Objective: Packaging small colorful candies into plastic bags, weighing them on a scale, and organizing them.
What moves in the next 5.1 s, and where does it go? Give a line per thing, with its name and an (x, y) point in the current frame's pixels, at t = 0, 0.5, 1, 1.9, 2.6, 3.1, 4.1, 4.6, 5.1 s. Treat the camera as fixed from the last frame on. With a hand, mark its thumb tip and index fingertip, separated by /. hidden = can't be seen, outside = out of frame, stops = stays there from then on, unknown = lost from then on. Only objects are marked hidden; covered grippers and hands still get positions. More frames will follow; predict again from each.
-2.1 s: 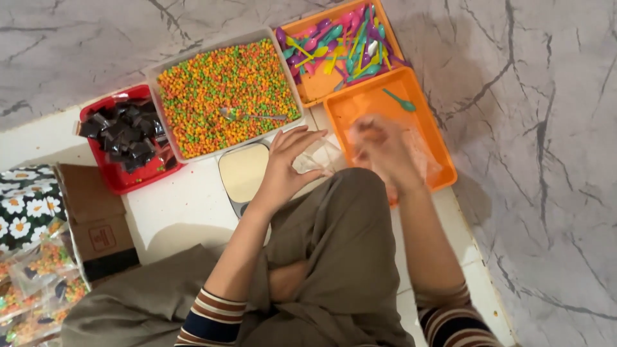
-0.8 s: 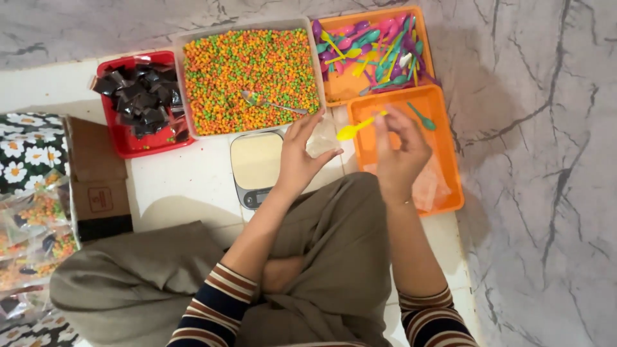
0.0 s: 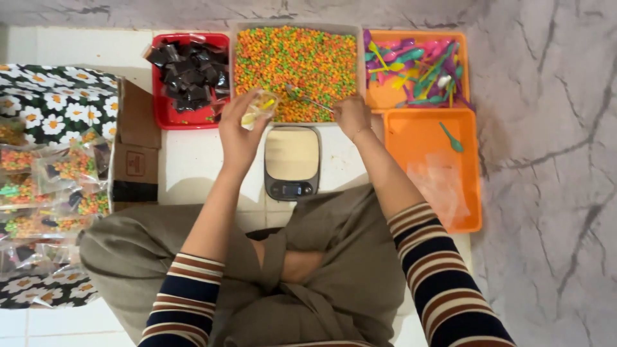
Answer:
clear plastic bag: (258, 109) (235, 82) (246, 82) (254, 82) (246, 86) (262, 88) (260, 89) (260, 90) (252, 91)
yellow plastic spoon: (261, 109) (235, 86) (245, 82) (255, 84) (245, 86) (262, 90) (258, 90) (263, 87) (253, 91)
metal spoon: (310, 99) (313, 99) (307, 114) (276, 43) (303, 89) (272, 61) (309, 65) (297, 64) (305, 102)
left hand: (275, 117)/(259, 91) (250, 89)/(227, 58) (251, 91)/(239, 62) (267, 91)/(247, 63) (259, 96)/(233, 64) (275, 96)/(251, 66) (272, 98)/(247, 70) (268, 93)/(252, 71) (268, 98)/(241, 72)
right hand: (336, 111)/(333, 109) (341, 108)/(336, 108) (323, 98)/(320, 108) (305, 40)/(299, 34) (334, 75)/(324, 83) (288, 53)/(286, 51) (337, 55)/(328, 65) (319, 57)/(315, 58) (333, 91)/(323, 97)

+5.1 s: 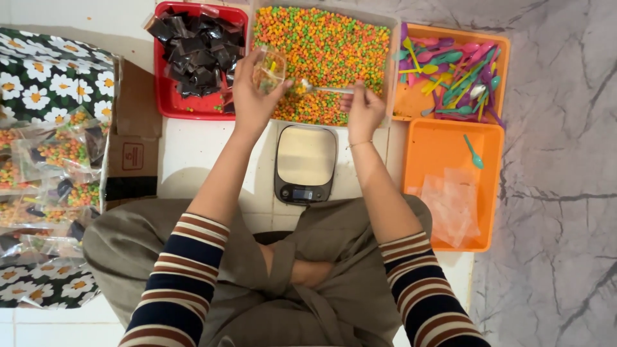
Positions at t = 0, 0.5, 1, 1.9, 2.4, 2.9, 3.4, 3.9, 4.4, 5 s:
clear plastic bag: (269, 70) (283, 80) (276, 103) (299, 151) (321, 113) (312, 108) (312, 108) (288, 113) (181, 93) (166, 127)
yellow plastic spoon: (271, 70) (283, 83) (280, 101) (303, 150) (329, 114) (322, 111) (322, 111) (291, 118) (173, 98) (153, 127)
metal spoon: (327, 90) (319, 72) (337, 94) (325, 81) stops
left hand: (290, 84)/(262, 49) (305, 96)/(278, 58) (303, 122)/(270, 84) (290, 190)/(272, 149) (209, 209)/(179, 188) (208, 201)/(181, 177) (209, 200)/(182, 176) (235, 199)/(193, 152) (198, 129)/(141, 86) (172, 150)/(112, 112)
right hand: (360, 83)/(348, 87) (344, 71)/(339, 69) (359, 101)/(372, 91) (322, 161)/(327, 157) (349, 129)/(354, 122) (362, 133)/(368, 118) (355, 124)/(361, 118) (299, 123)/(303, 118) (209, 48)/(214, 37) (230, 43)/(220, 14)

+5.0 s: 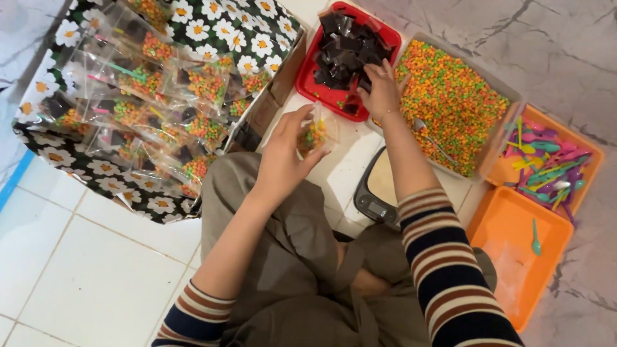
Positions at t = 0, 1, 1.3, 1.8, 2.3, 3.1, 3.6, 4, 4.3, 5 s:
clear plastic bag: (316, 132) (395, 244) (412, 290) (390, 317) (397, 336) outside (382, 338) (376, 316) (356, 295) outside
yellow plastic spoon: (317, 129) hidden hidden (389, 336) hidden hidden hidden (367, 317) (343, 295) hidden
dark chocolate sachet: (364, 83) (398, 258) (410, 309) outside outside outside outside (367, 325) (351, 308) outside
left hand: (324, 152)/(312, 106) (397, 267)/(409, 244) (417, 322)/(428, 299) outside/(406, 333) outside outside outside outside (364, 329)/(369, 321) (127, 4)/outside
right hand: (360, 91)/(364, 68) (393, 269)/(407, 284) (414, 320)/(431, 326) outside outside outside outside (404, 325)/(410, 325) (382, 300)/(389, 297) (398, 262)/(409, 245)

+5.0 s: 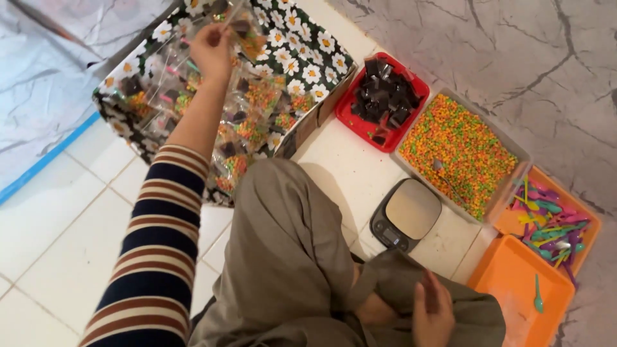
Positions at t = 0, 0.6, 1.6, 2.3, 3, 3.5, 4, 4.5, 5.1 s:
clear plastic bag: (243, 29) (230, 38) hidden hidden hidden hidden hidden hidden hidden
dark chocolate sachet: (240, 27) (225, 25) hidden hidden hidden hidden hidden hidden hidden
clear plastic bag: hidden hidden hidden (498, 328) outside (551, 342) (533, 341) (545, 322) (534, 289)
left hand: (227, 34)/(224, 27) (216, 27)/(210, 16) (357, 178)/(362, 161) (362, 200)/(376, 189) (534, 342)/(543, 316) (515, 325)/(520, 323) (533, 346)/(529, 341) (533, 343)/(552, 322) (522, 308)/(558, 283)
right hand: (417, 290)/(428, 274) (457, 308)/(462, 299) (481, 331)/(489, 324) (480, 340)/outside outside outside/(555, 345) outside/(542, 343) (544, 346)/outside (558, 295)/(554, 296)

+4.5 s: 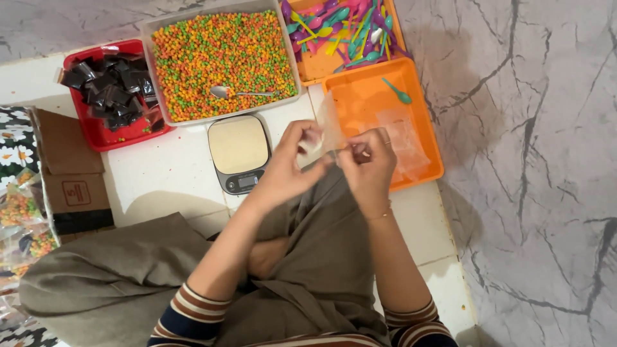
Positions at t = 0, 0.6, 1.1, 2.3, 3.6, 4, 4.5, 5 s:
metal spoon: (241, 93) (241, 93) (241, 93) (241, 93) (231, 103) (228, 53) (161, 40) (219, 85)
clear plastic bag: (323, 135) (317, 106) (310, 89) (274, 120) (144, 88) (158, 84) (174, 77) (137, 77)
teal plastic spoon: hidden hidden hidden (273, 119) (144, 86) (160, 84) (176, 78) (137, 75)
left hand: (328, 162)/(320, 133) (328, 128)/(322, 82) (322, 110)/(311, 67) (294, 131)/(270, 96) (171, 92)/(123, 69) (185, 91)/(148, 70) (202, 88)/(159, 62) (168, 81)/(119, 60)
right hand: (348, 149)/(350, 146) (369, 71)/(370, 73) (352, 67)/(353, 64) (280, 118)/(282, 110) (241, 91)/(236, 93) (252, 30)/(249, 36) (170, 29)/(165, 28) (231, 72)/(231, 77)

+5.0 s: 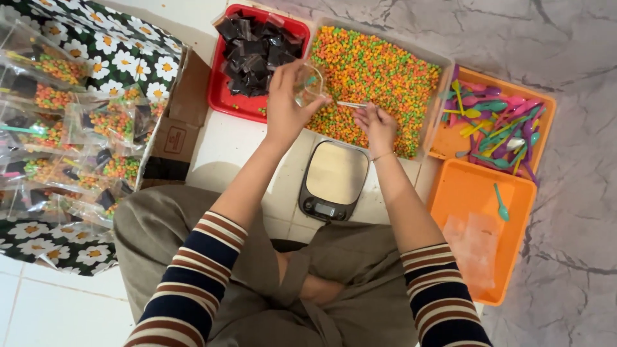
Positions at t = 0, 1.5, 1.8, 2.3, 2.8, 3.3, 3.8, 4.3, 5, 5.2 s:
metal spoon: (347, 104) (364, 115) (396, 94) (404, 104) (368, 151) stops
clear plastic bag: (308, 84) (317, 90) (319, 90) (321, 100) (327, 171) (324, 219) (329, 211) (351, 161) (347, 149) (347, 149)
teal plastic spoon: (309, 82) (318, 87) (321, 88) (320, 101) (328, 172) (330, 221) (340, 214) (360, 167) (349, 154) (349, 154)
left hand: (331, 101)/(306, 61) (338, 107)/(312, 67) (339, 112)/(318, 70) (340, 123)/(316, 81) (347, 202)/(328, 160) (318, 237)/(309, 210) (304, 266)/(263, 212) (220, 231)/(198, 217) (216, 218)/(199, 206) (218, 215)/(202, 204)
right hand: (371, 105)/(364, 106) (396, 117)/(388, 114) (445, 98)/(429, 100) (445, 127)/(432, 120) (353, 168)/(360, 148) (347, 239)/(340, 236) (356, 234)/(355, 232) (377, 177)/(378, 174) (389, 177)/(396, 166) (389, 177)/(395, 166)

